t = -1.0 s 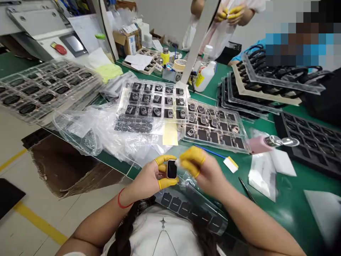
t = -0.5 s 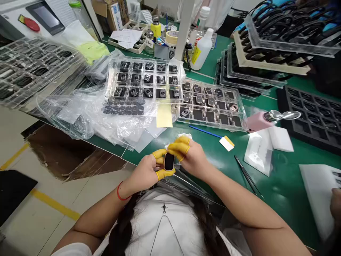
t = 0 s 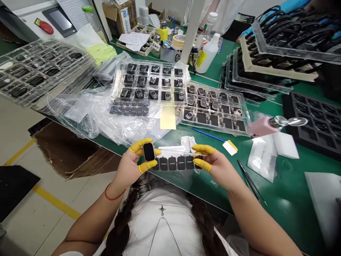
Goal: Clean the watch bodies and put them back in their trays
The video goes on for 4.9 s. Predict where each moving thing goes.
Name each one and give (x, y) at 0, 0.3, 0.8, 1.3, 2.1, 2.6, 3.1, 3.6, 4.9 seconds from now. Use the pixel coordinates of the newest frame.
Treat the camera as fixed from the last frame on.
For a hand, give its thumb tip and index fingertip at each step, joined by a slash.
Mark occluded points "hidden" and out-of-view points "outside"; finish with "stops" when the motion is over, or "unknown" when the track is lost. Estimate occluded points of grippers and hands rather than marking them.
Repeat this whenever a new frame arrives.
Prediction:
rectangular smartwatch body: (149, 151) (147, 153) (145, 147) (175, 161) (174, 161) (181, 158) (239, 105) hidden hidden
rectangular smartwatch body: (238, 112) (238, 112) (238, 112) (238, 112) (238, 112) (238, 112) (243, 111) (248, 110) (174, 163)
clear strip of black screen films: (175, 163) (172, 166) (172, 160) (190, 180) stops
left hand: (158, 162)/(152, 142) (154, 161)/(150, 141) (153, 156)/(149, 138) (179, 172)/(178, 150) (178, 172)/(178, 150) (185, 167)/(185, 151) (184, 160)/(184, 150) (184, 158)/(185, 147) (178, 173)/(179, 153)
right hand: (193, 161)/(191, 151) (193, 157)/(193, 156) (196, 154)/(194, 153) (176, 153)/(178, 153) (177, 152)/(177, 155) (183, 145)/(179, 145) (238, 100)/(236, 103) (239, 111)/(239, 106) (200, 152)/(203, 154)

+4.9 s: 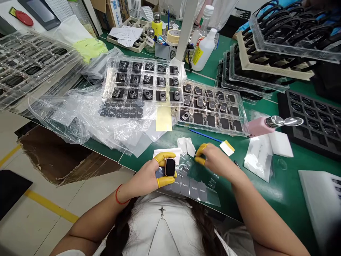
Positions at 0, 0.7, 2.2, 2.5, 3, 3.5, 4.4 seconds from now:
rectangular smartwatch body: (170, 167) (171, 167) (170, 169) (170, 172) (170, 172) (179, 161) hidden
small white cleaning wipe: (186, 146) (171, 158) (176, 142) stops
left hand: (174, 179)/(174, 157) (175, 175)/(177, 156) (175, 182)/(177, 157) (173, 184)/(177, 157) (173, 183)/(176, 158) (179, 172)/(179, 152) (172, 164)/(171, 149)
right hand: (196, 154)/(199, 157) (171, 166)/(166, 168) (176, 160)/(179, 166) (172, 162)/(175, 169) (173, 164)/(174, 169) (181, 150)/(178, 148) (186, 116)/(184, 113)

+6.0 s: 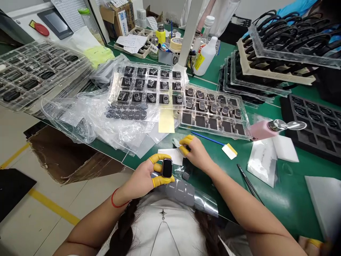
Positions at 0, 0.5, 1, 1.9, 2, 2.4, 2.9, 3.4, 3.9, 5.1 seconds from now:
rectangular smartwatch body: (167, 168) (160, 173) (160, 162) (159, 164) (162, 165) (166, 167) (161, 159) (172, 170) (172, 172) (179, 167)
clear strip of black screen films: (185, 193) (180, 183) (175, 175) (177, 184) (177, 184) (177, 184) (175, 172) (185, 188) stops
small white cleaning wipe: (177, 144) (164, 171) (173, 144) (180, 146) (171, 159) (176, 149) (181, 140) stops
left hand: (173, 178)/(169, 159) (173, 180)/(175, 160) (166, 173)/(164, 153) (165, 175)/(162, 156) (168, 176)/(166, 157) (170, 176)/(169, 157) (167, 170)/(163, 151) (176, 183)/(176, 159) (176, 185)/(176, 161) (183, 179)/(182, 158)
right hand: (181, 147)/(179, 148) (168, 169)/(165, 170) (188, 174)/(186, 170) (183, 156)/(184, 158) (171, 172)/(169, 172) (178, 149)/(175, 145) (192, 167)/(192, 169) (174, 163)/(178, 168) (174, 164)/(177, 170) (189, 151)/(183, 157)

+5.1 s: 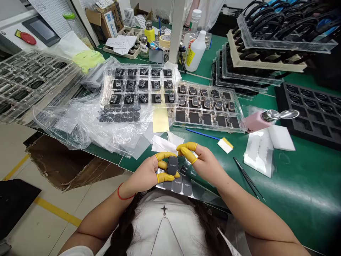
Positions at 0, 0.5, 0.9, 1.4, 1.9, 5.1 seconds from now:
right hand: (181, 150)/(176, 155) (175, 164)/(178, 168) (168, 161)/(175, 167) (172, 161)/(173, 165) (174, 155)/(174, 166) unknown

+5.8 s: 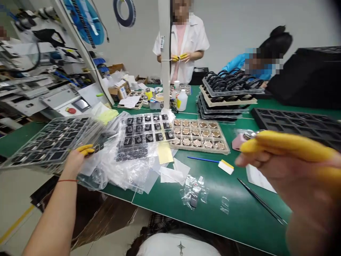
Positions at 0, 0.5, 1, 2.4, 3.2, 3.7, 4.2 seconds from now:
clear strip of black screen films: (97, 148) (97, 155) stops
small white cleaning wipe: (181, 168) (181, 168) (181, 168) (181, 179) (196, 171) (198, 169) (198, 169)
round rose-gold watch body: (197, 143) (197, 143) (196, 146) (179, 183) (196, 141) stops
clear tray of dark gray watches: (147, 129) (147, 129) (147, 129) (147, 129) (147, 129) (147, 129) (158, 149)
left hand: (92, 152)/(93, 146) (138, 162)/(140, 153) (188, 173)/(186, 162) (186, 191)/(183, 176) (195, 145)/(194, 137) (124, 133)/(124, 133) (130, 154)/(127, 148)

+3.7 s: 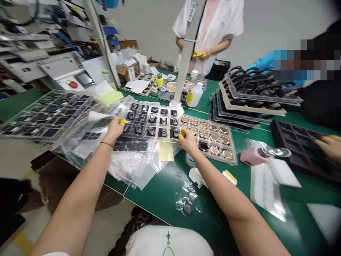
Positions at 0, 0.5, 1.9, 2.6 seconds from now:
clear tray of dark gray watches: (152, 122) (159, 145) (163, 148) (163, 148)
thin blue stick: (192, 161) (202, 167) (214, 179) (219, 193)
left hand: (126, 121)/(125, 121) (129, 145)/(126, 138) (191, 181)/(192, 174) (191, 181)/(192, 175)
right hand: (180, 136)/(178, 134) (214, 175)/(210, 177) (198, 178)/(199, 177) (197, 180)/(194, 179)

